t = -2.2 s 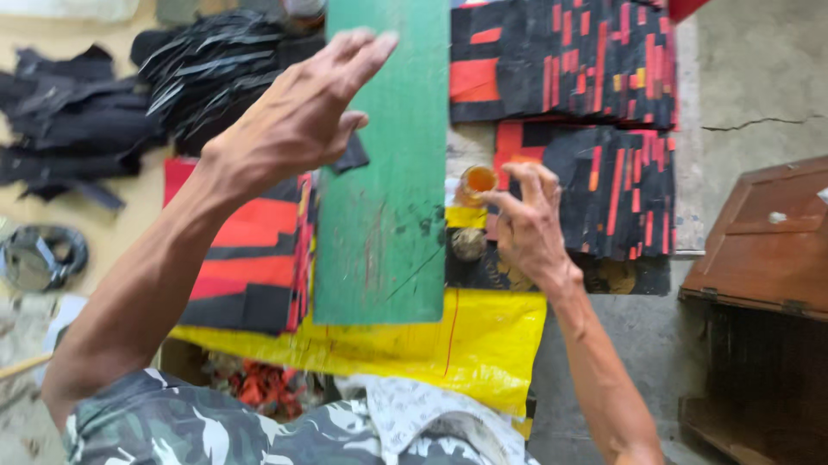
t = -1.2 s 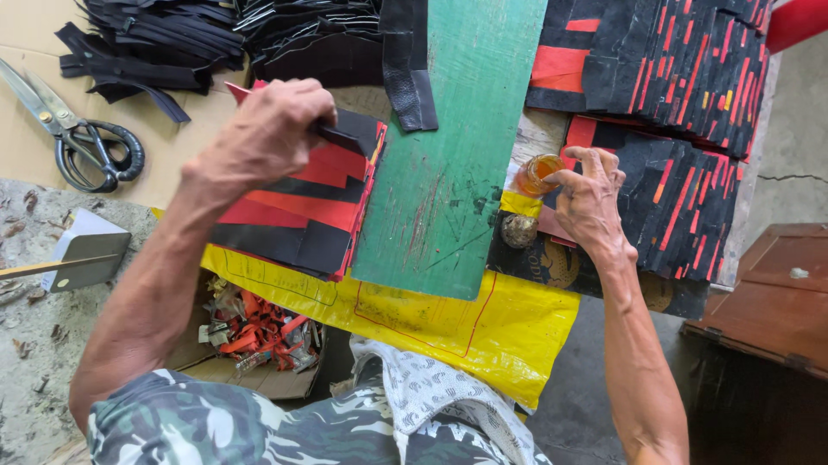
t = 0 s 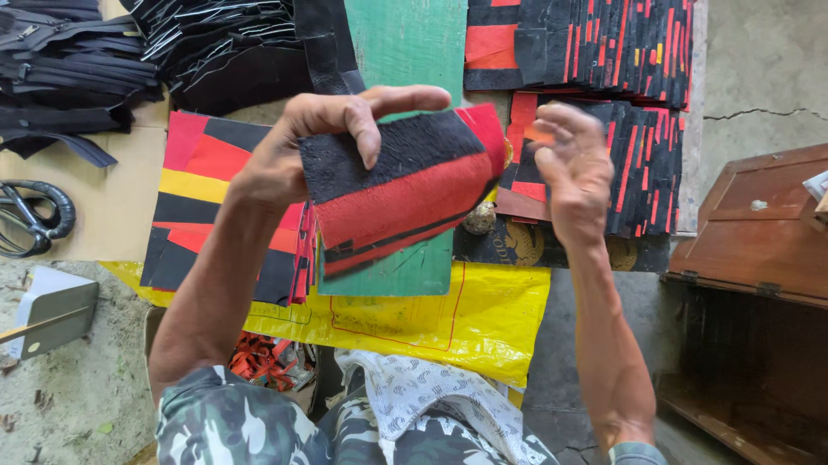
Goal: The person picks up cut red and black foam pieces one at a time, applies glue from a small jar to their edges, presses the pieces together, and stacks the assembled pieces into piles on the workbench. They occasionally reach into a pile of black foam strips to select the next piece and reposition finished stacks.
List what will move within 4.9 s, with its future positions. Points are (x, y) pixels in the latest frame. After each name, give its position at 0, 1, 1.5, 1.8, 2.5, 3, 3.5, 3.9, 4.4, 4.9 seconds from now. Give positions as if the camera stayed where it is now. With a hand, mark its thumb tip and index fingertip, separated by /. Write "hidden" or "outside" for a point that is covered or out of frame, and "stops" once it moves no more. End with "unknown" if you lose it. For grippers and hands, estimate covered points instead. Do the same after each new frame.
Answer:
red and black patchwork panel: (404, 187) (471, 215) (463, 233) (464, 234) (460, 231) (455, 217) (458, 234) (455, 228) (447, 209) (420, 186)
left hand: (367, 173)/(365, 170) (431, 225)/(438, 196) (435, 235)/(442, 207) (434, 234)/(440, 206) (431, 229)/(436, 200) (428, 223)/(432, 195) (430, 231)/(435, 202) (428, 228)/(433, 199) (424, 218)/(429, 189) (394, 211)/(391, 159)
right hand: (550, 157)/(554, 118) (543, 191)/(630, 151) (560, 193)/(579, 154) (560, 190)/(568, 154) (555, 208)/(557, 173) (549, 217)/(546, 177) (562, 199)/(556, 152) (555, 200)/(552, 152) (551, 216)/(535, 190) (524, 185)/(503, 165)

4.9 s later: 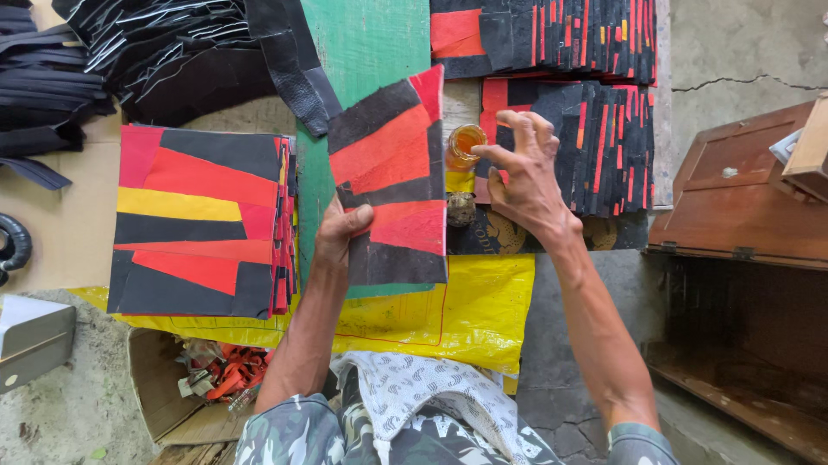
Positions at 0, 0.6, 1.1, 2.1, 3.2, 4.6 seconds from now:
red and black patchwork panel: (395, 183) (396, 183) (404, 178) (412, 183) (412, 188) (401, 168)
left hand: (371, 210)/(363, 157) (381, 208)/(379, 162) (386, 203)/(387, 168) (394, 206)/(394, 173) (391, 209)/(393, 173) (387, 198)/(388, 164)
right hand: (501, 173)/(478, 154) (500, 162)/(479, 158) (504, 153)/(481, 157) (505, 176)/(516, 140) (490, 196)/(491, 159) (523, 216)/(503, 196)

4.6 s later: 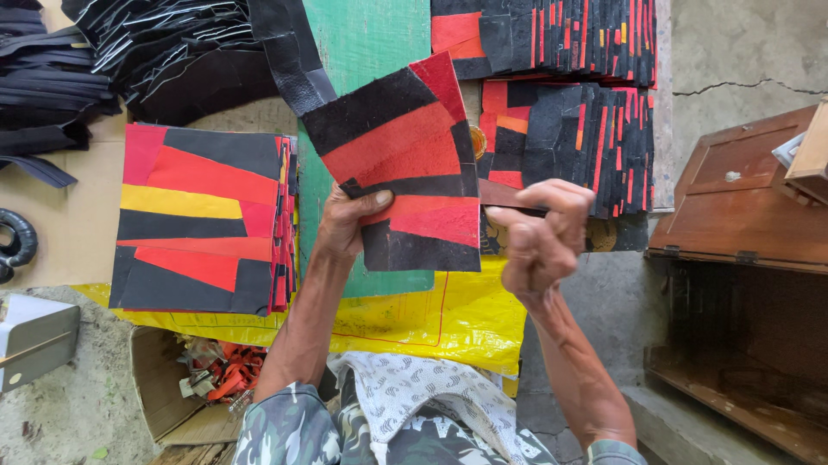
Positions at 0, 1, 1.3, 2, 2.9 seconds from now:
red and black patchwork panel: (401, 168) (403, 143) (400, 134) (394, 127) (393, 128)
left hand: (386, 197)/(388, 164) (389, 178)/(387, 141) (386, 169)/(378, 132) (383, 161)/(376, 124) (382, 163)/(376, 126)
right hand: (520, 215)/(501, 194) (506, 227)/(499, 185) (504, 224)/(500, 185) (501, 233)/(519, 192) (472, 215)/(486, 186)

